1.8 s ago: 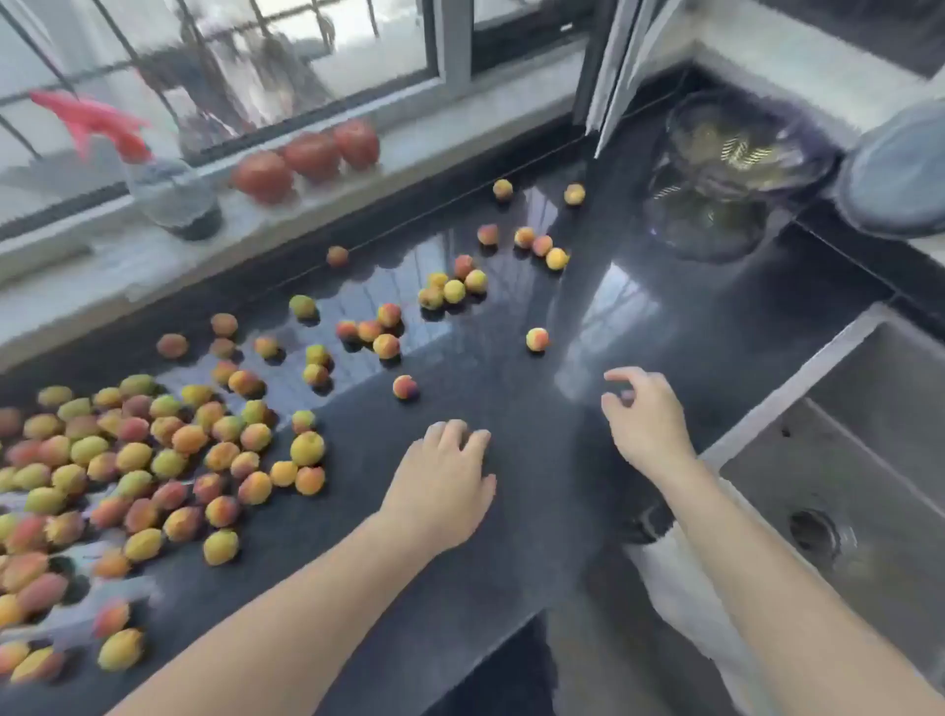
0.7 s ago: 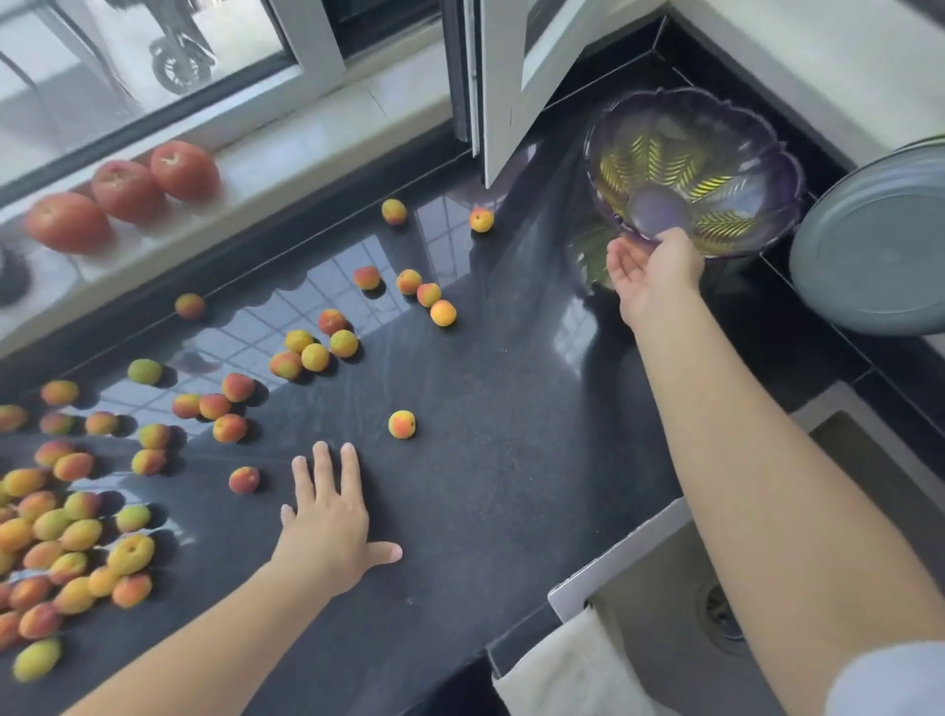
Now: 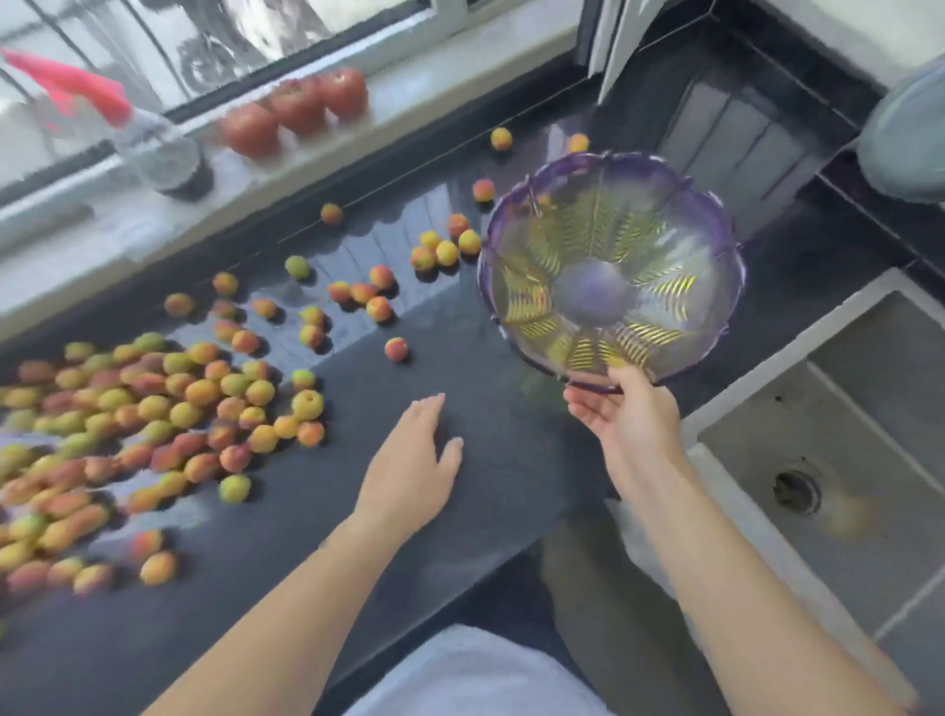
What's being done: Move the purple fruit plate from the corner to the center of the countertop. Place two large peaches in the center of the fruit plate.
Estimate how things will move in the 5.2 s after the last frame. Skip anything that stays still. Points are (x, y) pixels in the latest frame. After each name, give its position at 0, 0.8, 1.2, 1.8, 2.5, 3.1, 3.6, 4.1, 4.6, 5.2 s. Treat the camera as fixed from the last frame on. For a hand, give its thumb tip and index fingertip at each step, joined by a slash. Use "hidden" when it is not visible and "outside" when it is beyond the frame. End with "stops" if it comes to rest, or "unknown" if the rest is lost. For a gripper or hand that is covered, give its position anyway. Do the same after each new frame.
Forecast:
purple translucent fruit plate: (610, 272) (214, 643) (233, 638) (240, 628) (240, 628) (240, 628) (238, 627) (235, 629) (231, 633) (225, 639)
large pink peach: hidden outside outside outside outside (219, 605) (214, 603) (216, 610) stops
left hand: (454, 434)/(436, 390) outside/(146, 701) (151, 715)/(153, 697) outside outside (107, 708)/(109, 661) outside/(148, 671) outside/(149, 672) outside/(153, 677) outside
right hand: (608, 372)/(593, 369) (325, 690)/(313, 662) (348, 673)/(331, 657) (172, 595)/(163, 601) (100, 714)/(34, 686) (215, 643)/(218, 567) (210, 633)/(208, 562) (220, 647)/(204, 555) (224, 643)/(210, 572) (168, 619)/(162, 535)

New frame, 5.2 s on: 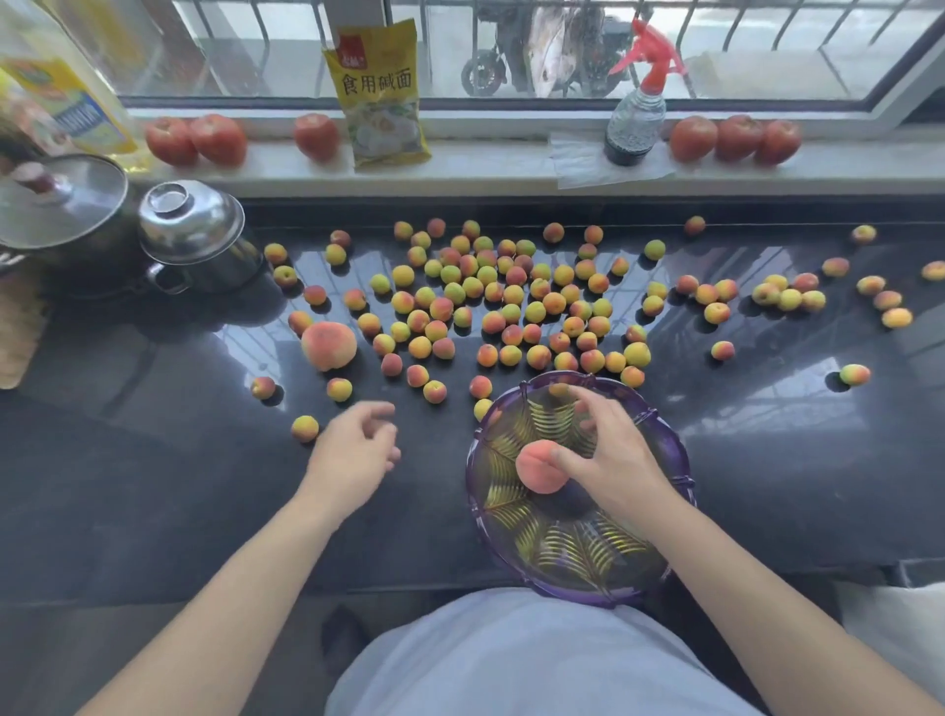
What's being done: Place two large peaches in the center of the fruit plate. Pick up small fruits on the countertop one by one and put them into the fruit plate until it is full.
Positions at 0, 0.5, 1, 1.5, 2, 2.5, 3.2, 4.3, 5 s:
purple translucent fruit plate: (579, 486) (579, 486) (579, 486) (579, 486) (580, 488) (463, 517) (115, 568) (228, 515) (227, 514)
large pink and cream peach: (328, 345) (336, 339) (482, 469) (622, 490) (590, 472) (278, 468) stops
small yellow fruit: (304, 428) (304, 428) (304, 428) (304, 428) (304, 428) (304, 428) (304, 428) (207, 434) (249, 441)
left hand: (381, 424)/(388, 408) (350, 359)/(334, 317) (517, 507)/(484, 400) (479, 498)/(464, 465) (496, 533)/(508, 478) (364, 577)/(390, 509) (56, 692)/(60, 622) (67, 457)/(104, 424) (60, 463)/(102, 423)
right hand: (547, 446)/(566, 384) (561, 444)/(577, 401) (485, 525)/(478, 425) (605, 523)/(620, 456) (568, 500)/(599, 450) (561, 436)/(560, 400) (312, 447)/(300, 423) (180, 472)/(168, 470) (187, 404)/(167, 417)

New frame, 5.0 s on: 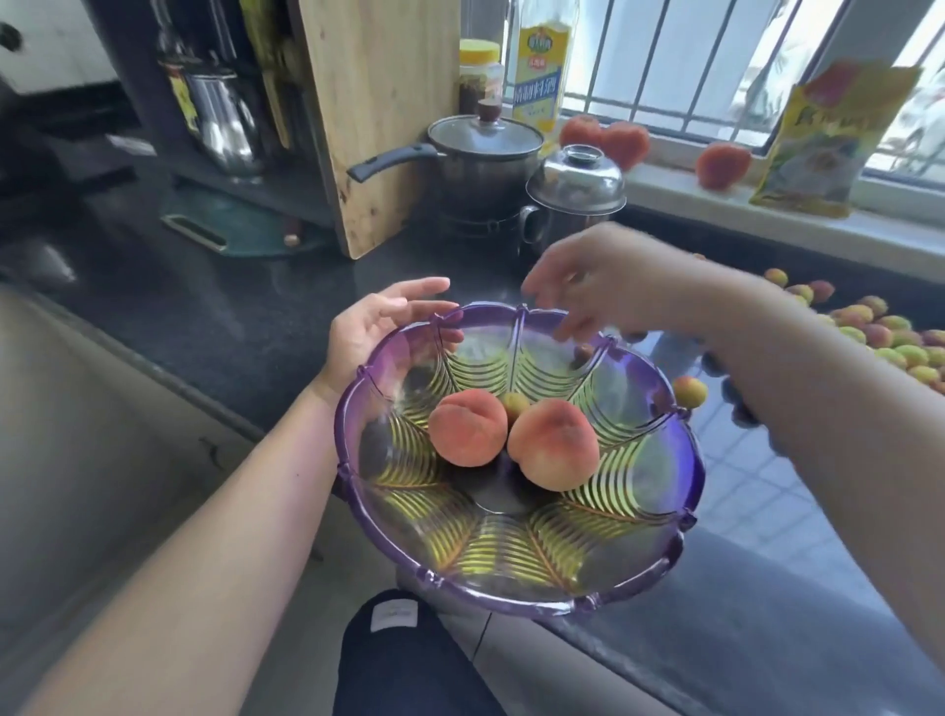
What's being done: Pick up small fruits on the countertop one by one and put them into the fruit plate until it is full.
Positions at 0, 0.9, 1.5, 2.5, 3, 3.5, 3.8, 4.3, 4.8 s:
purple translucent fruit plate: (518, 456) (515, 456) (564, 460) stops
small red and yellow fruit: hidden (626, 303) (681, 323) (561, 394) (589, 395) stops
small yellow blushed fruit: (688, 393) (688, 393) (688, 393) hidden hidden hidden hidden (633, 292) (532, 381)
left hand: (402, 299)/(445, 291) (429, 302)/(464, 286) (433, 342)/(470, 317) stops
right hand: (564, 297)/(533, 302) (620, 321)/(611, 299) (666, 319)/(643, 301) (542, 388)/(560, 381) (716, 336)/(705, 340) (675, 396)/(684, 382) (663, 404)/(674, 375) (613, 305)/(607, 256) (521, 376)/(515, 377)

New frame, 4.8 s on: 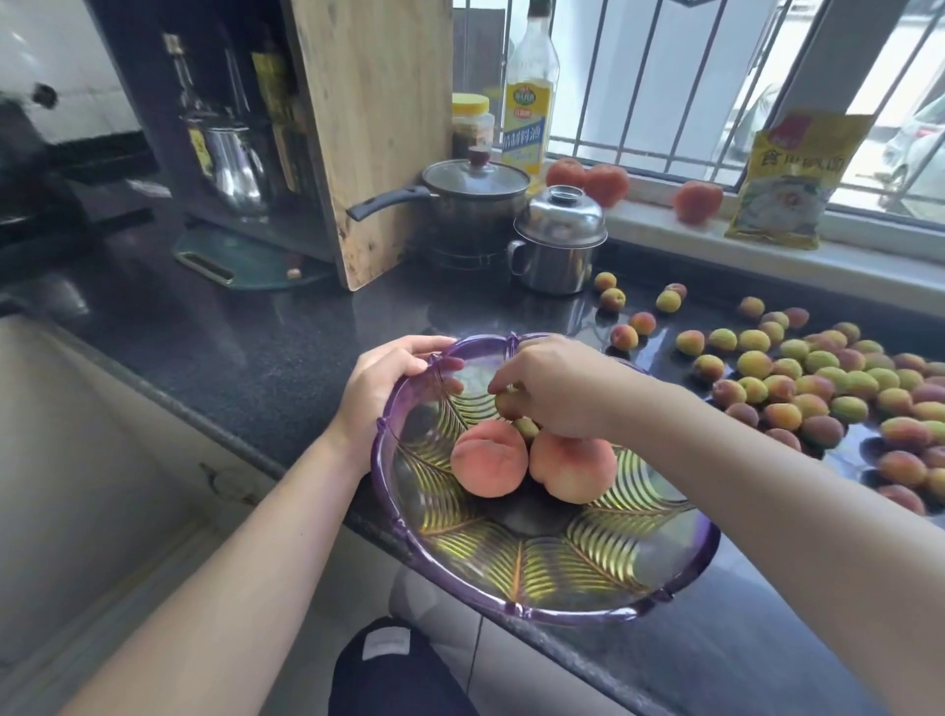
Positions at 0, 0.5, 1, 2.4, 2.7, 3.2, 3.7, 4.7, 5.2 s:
purple translucent fruit plate: (543, 474) (540, 474) (539, 477) (566, 465) (567, 468) (564, 467) (549, 435) (522, 397) (578, 416)
small yellow blushed fruit: (511, 402) (515, 398) (541, 367) stops
small orange-yellow fruit: (623, 337) (623, 337) (623, 337) (496, 382) (500, 400) (520, 379) stops
small reddish fruit: (642, 323) (642, 323) (642, 323) (642, 323) (642, 323) (642, 323) (642, 323) (641, 288) (565, 327)
left hand: (418, 364)/(452, 348) (416, 363)/(450, 347) (416, 364)/(449, 348) (428, 372)/(463, 348) (427, 370)/(462, 350) (426, 369)/(460, 351) (419, 359)/(447, 340) (410, 316)/(439, 320) (453, 333)/(482, 339)
right hand: (505, 398)/(499, 399) (515, 388)/(512, 386) (632, 284)/(620, 293) (500, 396)/(467, 379) (500, 414)/(474, 404) (542, 360)/(504, 348) (676, 401)/(659, 395) (640, 283)/(631, 279) (566, 333)/(555, 337)

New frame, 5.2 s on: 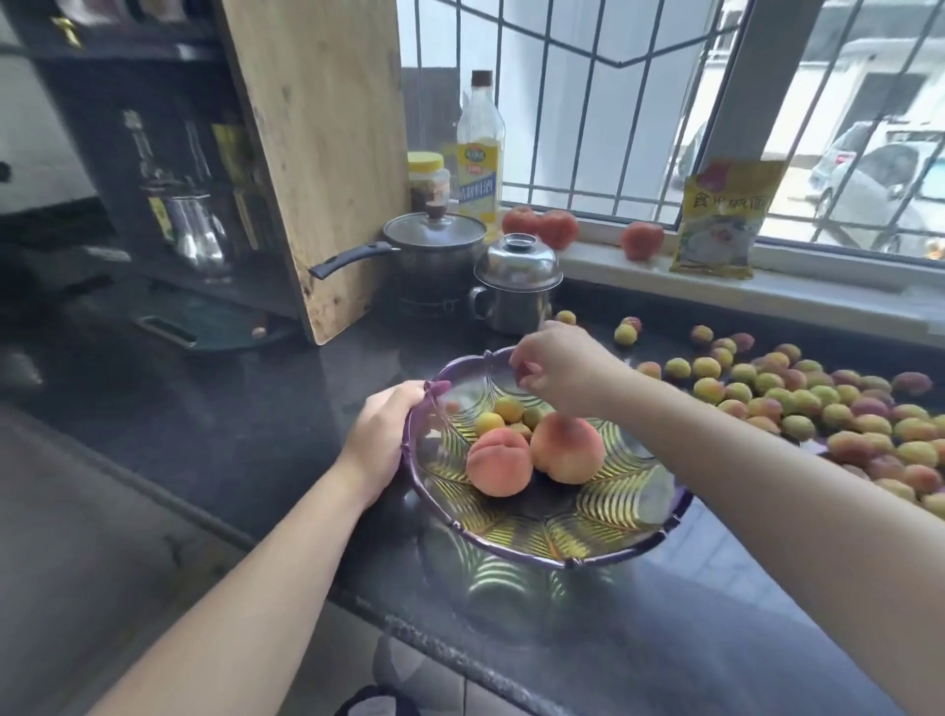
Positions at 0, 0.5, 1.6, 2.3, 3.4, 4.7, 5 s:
small reddish fruit: (527, 371) (524, 392) stops
small yellow-orange fruit: hidden hidden hidden (572, 389) (557, 404) stops
small yellow and red fruit: hidden hidden hidden hidden (724, 427) (582, 380) (594, 415)
left hand: (418, 385)/(448, 388) (414, 386)/(445, 387) (419, 385)/(447, 397) (417, 387)/(447, 396) (427, 388)/(442, 399) stops
right hand: (528, 376)/(518, 380) (529, 387)/(521, 388) (658, 388)/(667, 402) (574, 391)/(559, 387) (729, 420)/(723, 418) (570, 389)/(558, 372) (606, 420)/(587, 416)

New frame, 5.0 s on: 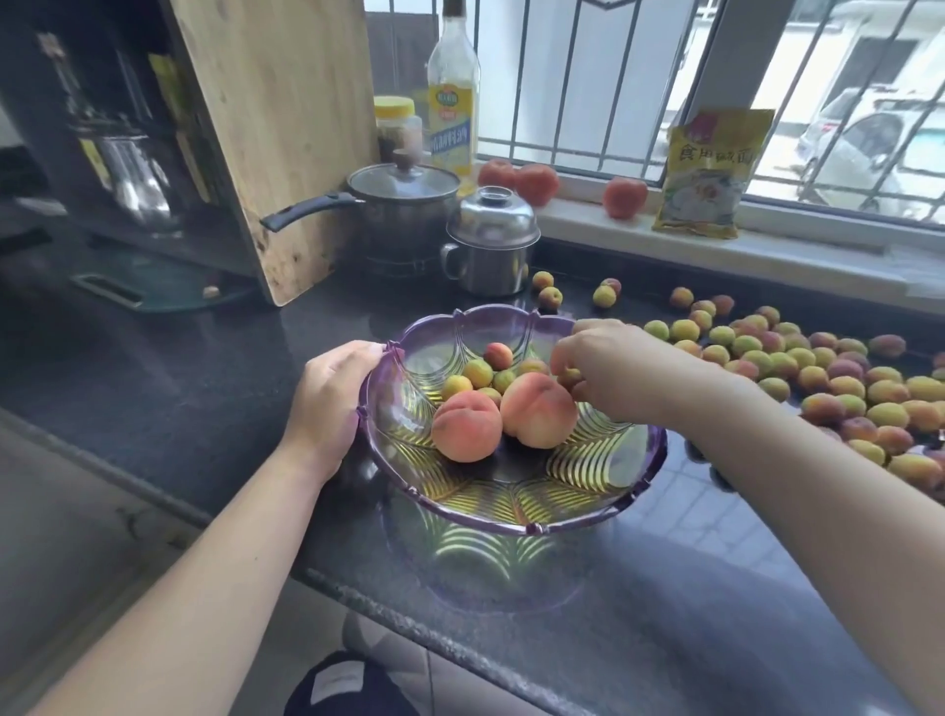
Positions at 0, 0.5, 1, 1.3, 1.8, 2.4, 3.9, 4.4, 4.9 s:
purple translucent fruit plate: (511, 418) (510, 416) (504, 414) (503, 414) (508, 413) (510, 415) (554, 412) (560, 412) (562, 414)
small yellow-orange fruit: hidden hidden (716, 404) (716, 404) (654, 401) (581, 397) (603, 374) stops
small yellow-green fruit: hidden hidden hidden hidden hidden hidden (764, 416) (633, 398) (620, 398)
left hand: (374, 347)/(402, 361) (376, 346)/(403, 364) (377, 348)/(403, 358) (376, 347)/(403, 359) (374, 346)/(400, 360) (376, 348)/(403, 358) (416, 391)/(440, 352) (426, 394)/(442, 354) (433, 395)/(450, 355)
right hand: (580, 382)/(560, 379) (597, 357)/(575, 332) (711, 406)/(731, 410) (701, 413)/(713, 423) (679, 351)/(662, 317) (590, 390)/(588, 389) (764, 410)/(766, 385) (625, 398)/(636, 388) (633, 389)/(637, 387)

